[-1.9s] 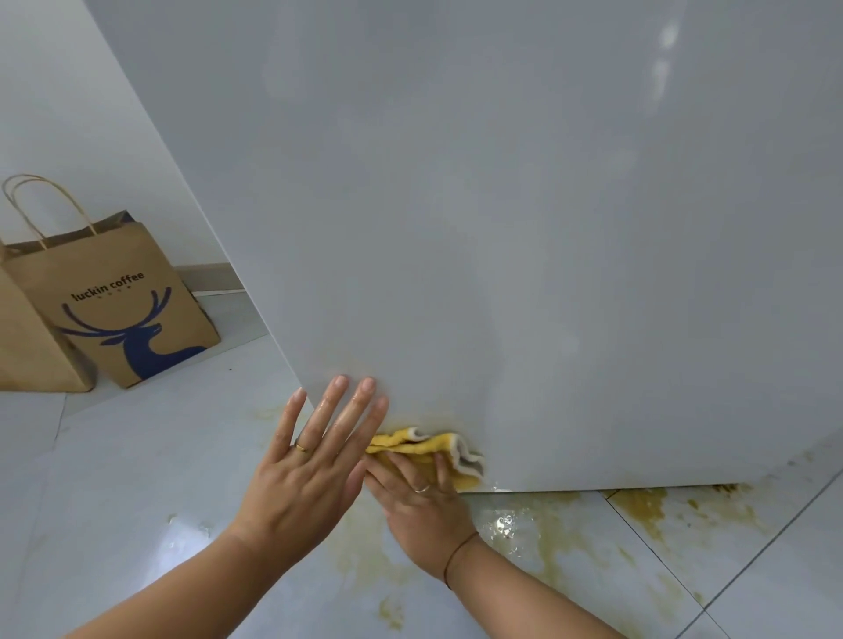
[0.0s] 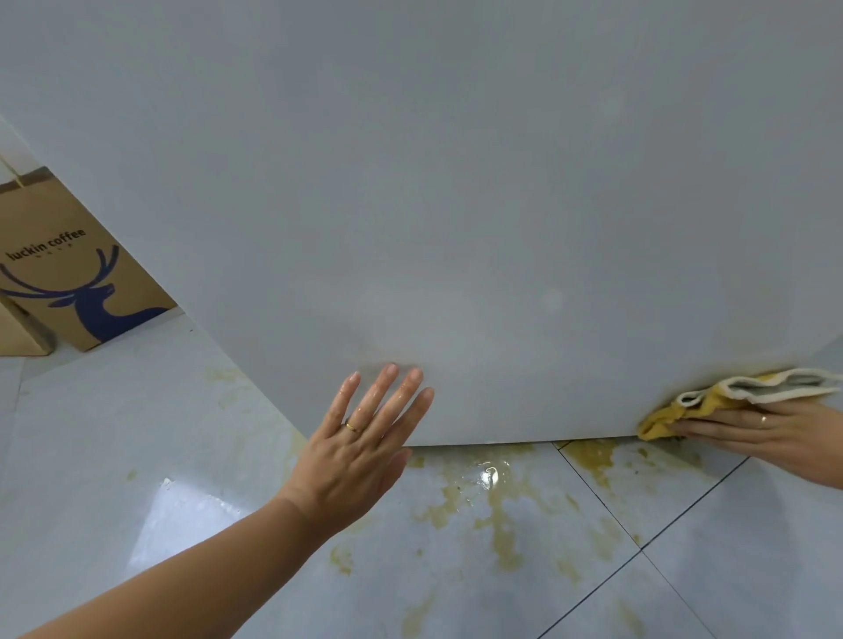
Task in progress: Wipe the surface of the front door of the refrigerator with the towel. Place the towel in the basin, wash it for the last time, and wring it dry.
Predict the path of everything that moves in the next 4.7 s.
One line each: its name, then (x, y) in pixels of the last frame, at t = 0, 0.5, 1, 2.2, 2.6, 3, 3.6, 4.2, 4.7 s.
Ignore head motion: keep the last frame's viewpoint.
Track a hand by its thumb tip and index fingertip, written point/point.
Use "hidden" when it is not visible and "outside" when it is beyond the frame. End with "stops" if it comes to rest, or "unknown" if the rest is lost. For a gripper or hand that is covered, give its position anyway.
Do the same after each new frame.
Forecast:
yellow towel: hidden (441, 378) (284, 340) (541, 331) (534, 159) hidden hidden hidden hidden
left hand: (400, 436)/(420, 383) (298, 405)/(295, 349) (221, 370)/(151, 303) (358, 384)/(325, 309) (424, 281)/(382, 138) unknown

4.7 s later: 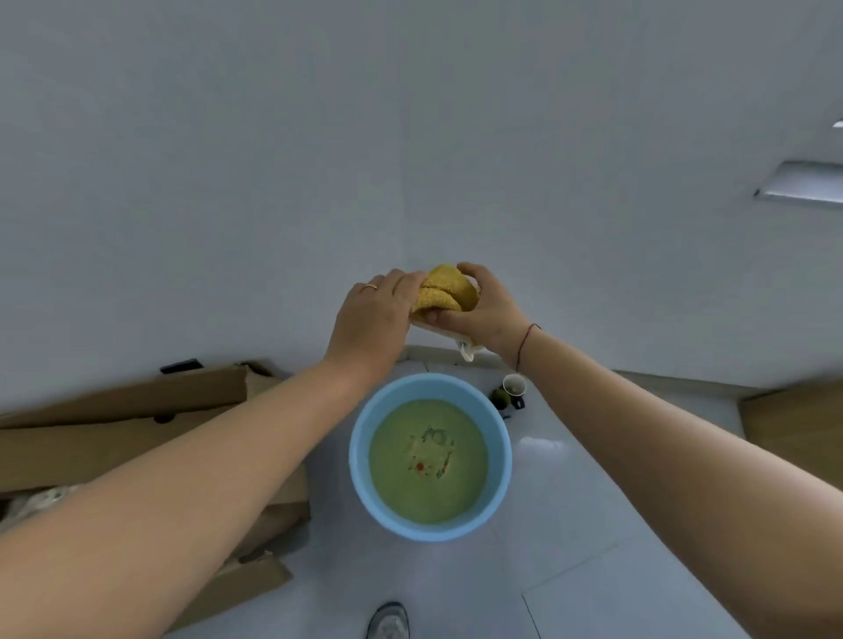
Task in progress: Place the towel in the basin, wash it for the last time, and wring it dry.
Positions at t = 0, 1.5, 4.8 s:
yellow towel: (445, 296) (426, 462) (418, 468)
left hand: (399, 315)/(415, 280) (416, 473)/(419, 448) (415, 446)/(419, 453)
right hand: (425, 314)/(456, 265) (447, 459)/(453, 444) (424, 434)/(429, 446)

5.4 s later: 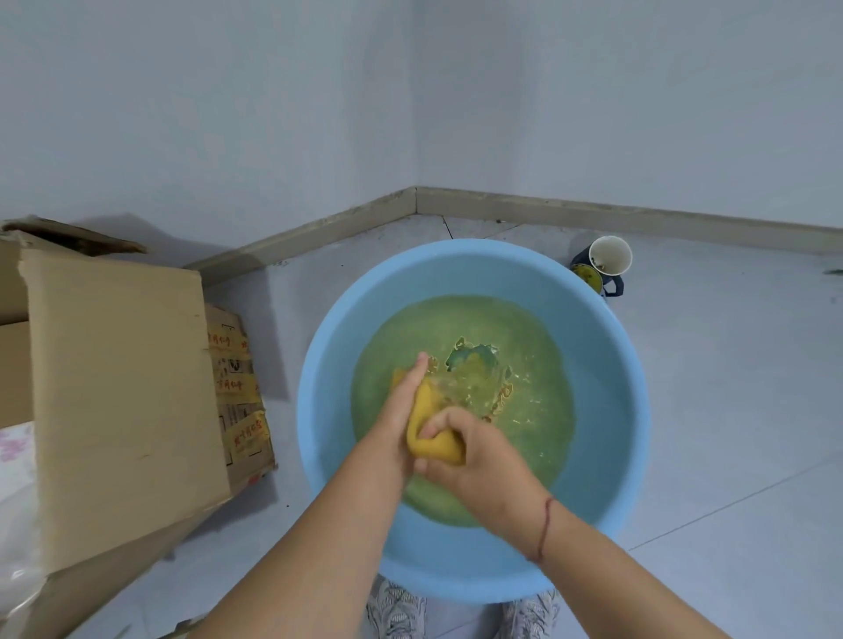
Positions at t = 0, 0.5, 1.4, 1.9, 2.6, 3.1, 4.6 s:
yellow towel: (429, 422) (484, 436) (471, 390) (472, 401) (488, 312) (500, 336) (552, 340)
left hand: (435, 356)/(469, 392) (505, 379)/(511, 388) (494, 411)/(490, 415) (504, 433)/(500, 419) (521, 305)/(528, 298) (489, 315)/(506, 284) (499, 280)/(527, 287)
right hand: (414, 463)/(422, 443) (480, 354)/(448, 353) (455, 339)/(447, 368) (452, 344)/(440, 371) (488, 381)/(517, 310) (565, 293)/(500, 320) (628, 309)/(607, 279)

